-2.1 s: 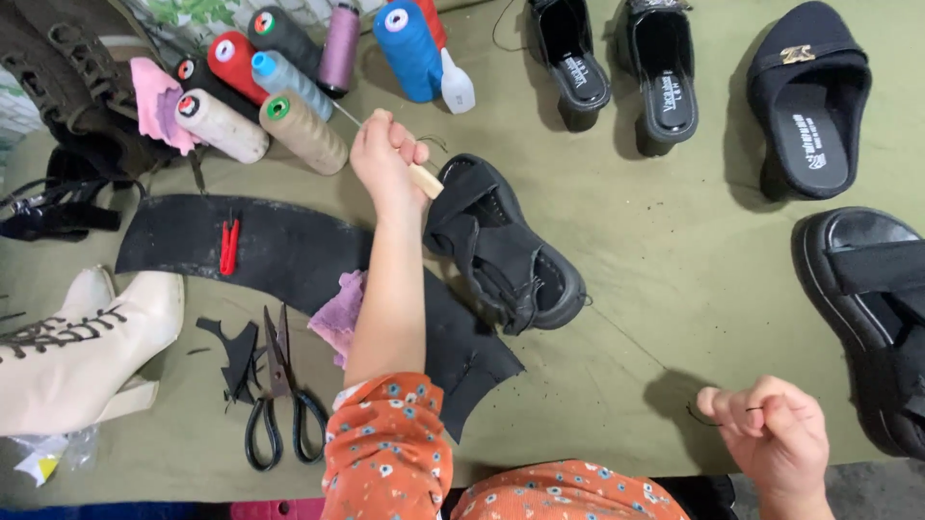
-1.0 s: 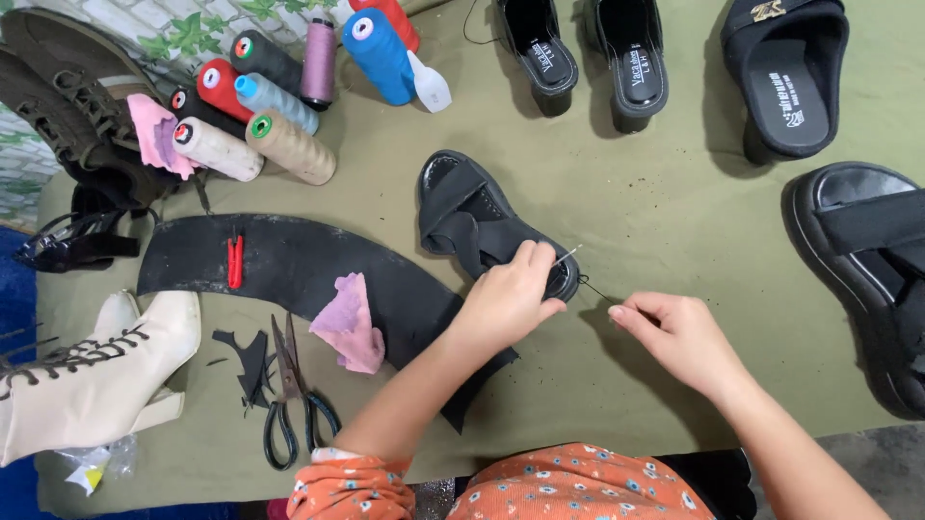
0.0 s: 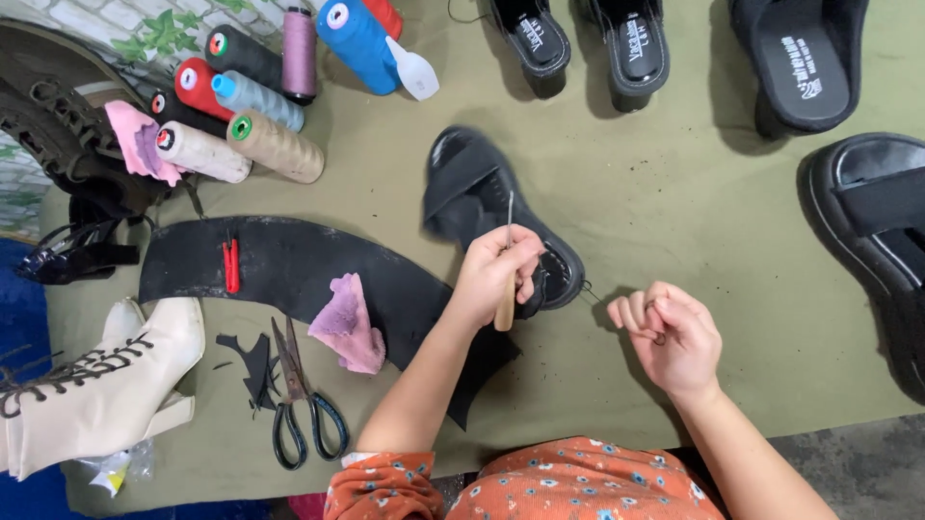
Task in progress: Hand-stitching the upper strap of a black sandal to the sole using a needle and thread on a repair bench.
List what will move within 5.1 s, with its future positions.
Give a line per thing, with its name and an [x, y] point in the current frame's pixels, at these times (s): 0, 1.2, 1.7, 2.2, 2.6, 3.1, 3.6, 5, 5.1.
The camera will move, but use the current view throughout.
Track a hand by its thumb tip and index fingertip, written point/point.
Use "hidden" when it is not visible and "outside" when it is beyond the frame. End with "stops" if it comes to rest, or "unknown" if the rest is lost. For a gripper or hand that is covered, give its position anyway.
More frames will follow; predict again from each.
black strappy sandal: [494, 214] [538, 203] [549, 207] [556, 210] [561, 210] [555, 212] [553, 208] [567, 204] [565, 205]
wooden-handled stitching awl: [507, 274] [543, 246] [546, 249] [544, 250] [522, 323] [494, 326] [495, 373] [571, 223] [572, 219]
black stitching thread: [596, 295] [608, 357] [618, 371] [630, 379] [623, 310] [547, 309] [543, 337] [594, 328] [592, 335]
left hand: [535, 242]/[540, 249] [569, 242]/[572, 249] [571, 248]/[567, 262] [572, 254]/[569, 265] [551, 317]/[546, 333] [504, 303]/[506, 324] [523, 376]/[519, 393] [596, 240]/[569, 220] [595, 238]/[568, 217]
right hand: [662, 304]/[662, 331] [707, 419]/[716, 444] [729, 437]/[739, 464] [752, 444]/[756, 472] [731, 295]/[728, 260] [570, 265]/[562, 228] [562, 264]/[557, 227] [617, 364]/[613, 395] [622, 380]/[626, 412]

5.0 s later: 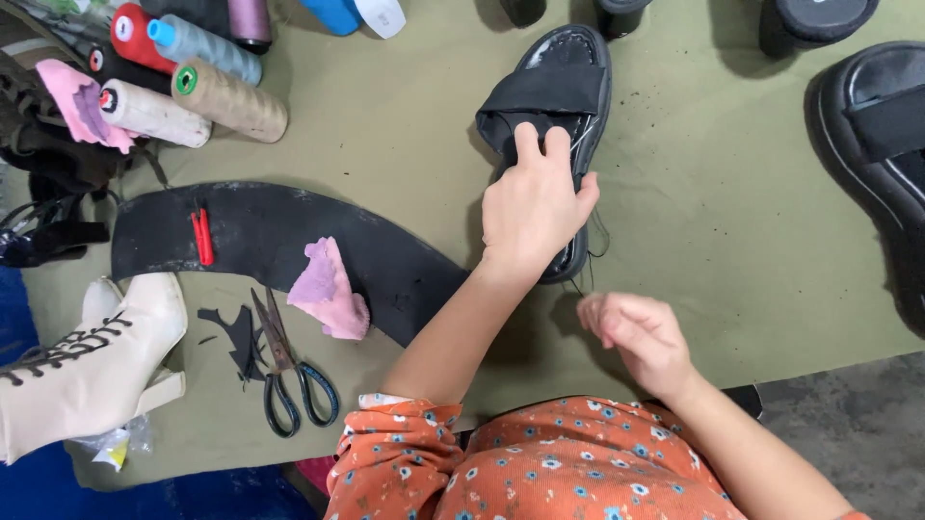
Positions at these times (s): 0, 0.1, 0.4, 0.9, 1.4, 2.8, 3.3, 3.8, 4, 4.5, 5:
black strappy sandal: [552, 144] [550, 145] [551, 141] [555, 145] [553, 152] [524, 154] [493, 152] [479, 153] stops
wooden-handled stitching awl: [556, 165] [557, 160] [560, 158] [564, 160] [558, 171] [462, 270] [467, 274] [450, 292] [381, 294] [456, 302] [458, 299]
black stitching thread: [585, 279] [585, 286] [584, 301] [581, 304] [577, 306] [563, 286] stops
left hand: [584, 183]/[554, 161] [583, 180]/[553, 158] [580, 177]/[554, 155] [585, 175]/[554, 159] [588, 176]/[553, 167] [487, 233]/[480, 190] [487, 236]/[479, 200] [442, 246]/[459, 223] [384, 271]/[383, 234] [455, 305]/[476, 254] [449, 306]/[471, 253]
right hand: [608, 313]/[605, 347] [614, 330]/[620, 363] [621, 343]/[629, 377] [598, 358]/[618, 387] [589, 367]/[618, 400] [543, 207]/[546, 195] [515, 182]/[531, 146] [507, 186]/[519, 134] [503, 185]/[512, 129] [499, 187]/[506, 130] [499, 195]/[509, 138]

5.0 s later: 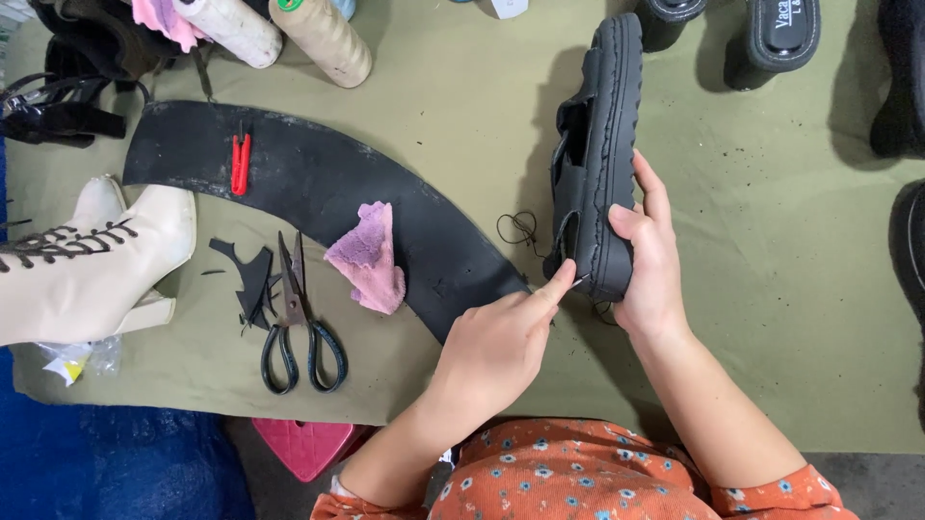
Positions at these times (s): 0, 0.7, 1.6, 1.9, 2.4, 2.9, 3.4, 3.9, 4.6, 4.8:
black strappy sandal: [598, 159] [600, 159] [636, 168] [607, 169] [653, 149] [662, 147] [647, 154] [635, 149] [609, 170] [588, 178]
wooden-handled stitching awl: [546, 305] [552, 302] [584, 288] [573, 319] [578, 309] [570, 302] [557, 305] [546, 308] [517, 302] [556, 290]
left hand: [538, 310]/[570, 262] [544, 310]/[576, 260] [559, 316]/[625, 258] [634, 355]/[644, 280] [577, 317]/[605, 266] [551, 318]/[589, 264] [526, 321]/[577, 269] [502, 336]/[565, 273] [562, 311]/[567, 247] [594, 300]/[599, 252]
right hand: [617, 213]/[633, 158] [618, 216]/[632, 159] [683, 209]/[654, 165] [686, 223]/[635, 195] [662, 223]/[683, 160] [654, 233]/[694, 158] [639, 238]/[678, 165] [627, 247]/[664, 171] [672, 216]/[644, 168] [671, 212]/[627, 195]

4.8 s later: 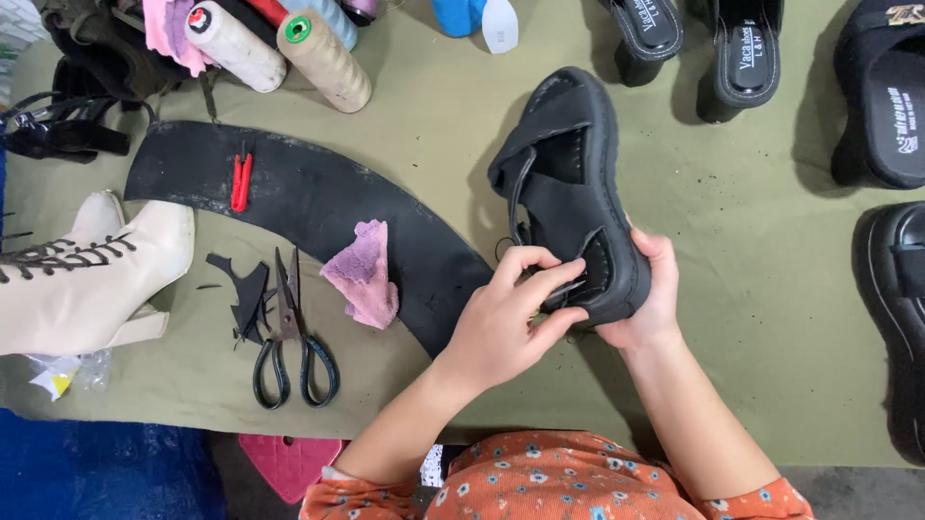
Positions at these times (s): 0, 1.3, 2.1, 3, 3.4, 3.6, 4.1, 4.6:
black strappy sandal: [572, 199] [563, 229] [545, 221] [543, 217] [557, 219] [556, 220] [558, 208] [556, 223]
wooden-handled stitching awl: [541, 300] [519, 293] [496, 282] [506, 282] [509, 284] [472, 294] [605, 257] [448, 239]
black stitching thread: [606, 332] [688, 362] [732, 365] stops
left hand: [576, 311]/[580, 266] [548, 274]/[567, 270] [521, 251]/[504, 225] [525, 262]/[530, 247] [528, 282]/[530, 275] [509, 283]/[506, 277] [644, 276]/[648, 241] [453, 218]/[468, 177]
right hand: [649, 231]/[608, 215] [814, 478]/[781, 453] [522, 328]/[591, 281] [562, 315]/[633, 252] [625, 296]/[651, 219] [624, 296]/[633, 233] [627, 291]/[637, 239] [622, 291]/[634, 231]

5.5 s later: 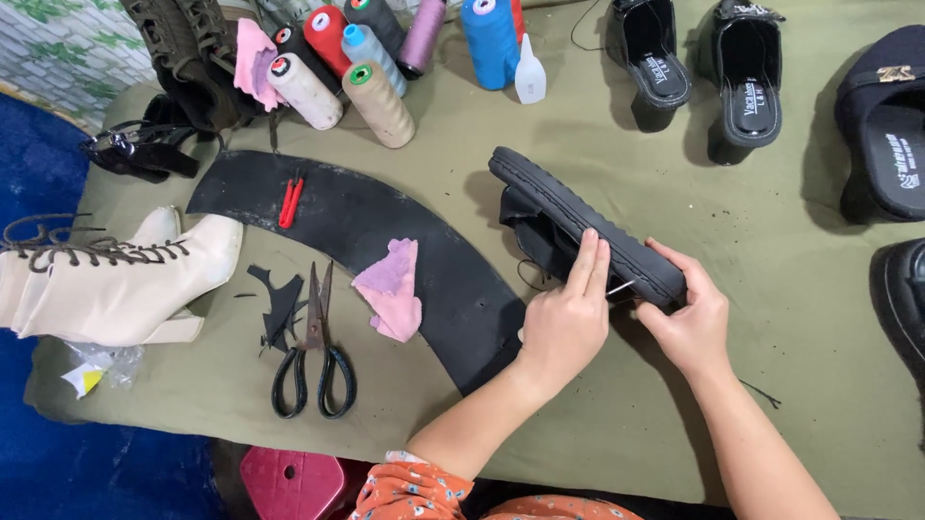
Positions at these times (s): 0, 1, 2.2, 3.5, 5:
wooden-handled stitching awl: [581, 306] [581, 279] [604, 341] [630, 328] [628, 331]
left hand: [587, 290]/[603, 242] [587, 296]/[585, 245] [609, 350]/[615, 308] [636, 333]/[644, 331] [623, 351]/[639, 301]
right hand: [639, 304]/[651, 246] [640, 294]/[663, 247] [620, 306]/[634, 267] [640, 319]/[659, 259] [633, 322]/[655, 261]

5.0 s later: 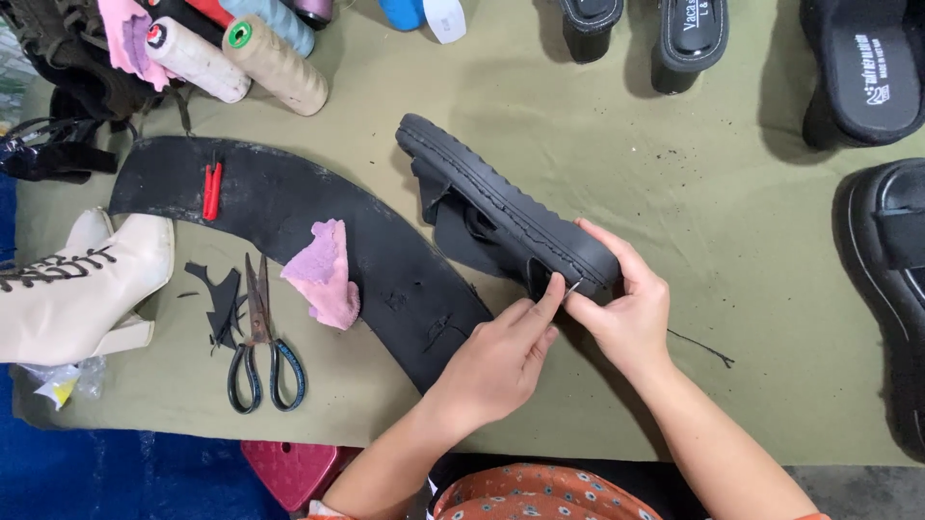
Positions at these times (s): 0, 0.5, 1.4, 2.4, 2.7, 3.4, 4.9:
black strappy sandal: [503, 211] [509, 200] [505, 216] [482, 180] [523, 207] [511, 221] [519, 192]
wooden-handled stitching awl: [549, 309] [555, 304] [546, 311] [553, 284] [555, 276] [551, 287] hidden
left hand: [545, 332]/[560, 275] [562, 315]/[569, 272] [544, 335]/[554, 282] [590, 258]/[573, 282] [532, 288]/[583, 257] [528, 290]/[574, 270] [565, 265]/[598, 264]
right hand: [562, 294]/[579, 226] [572, 291]/[593, 228] [572, 302]/[580, 235] [577, 291]/[601, 244] [573, 289]/[604, 229] [565, 298]/[590, 235] [581, 287]/[613, 225]

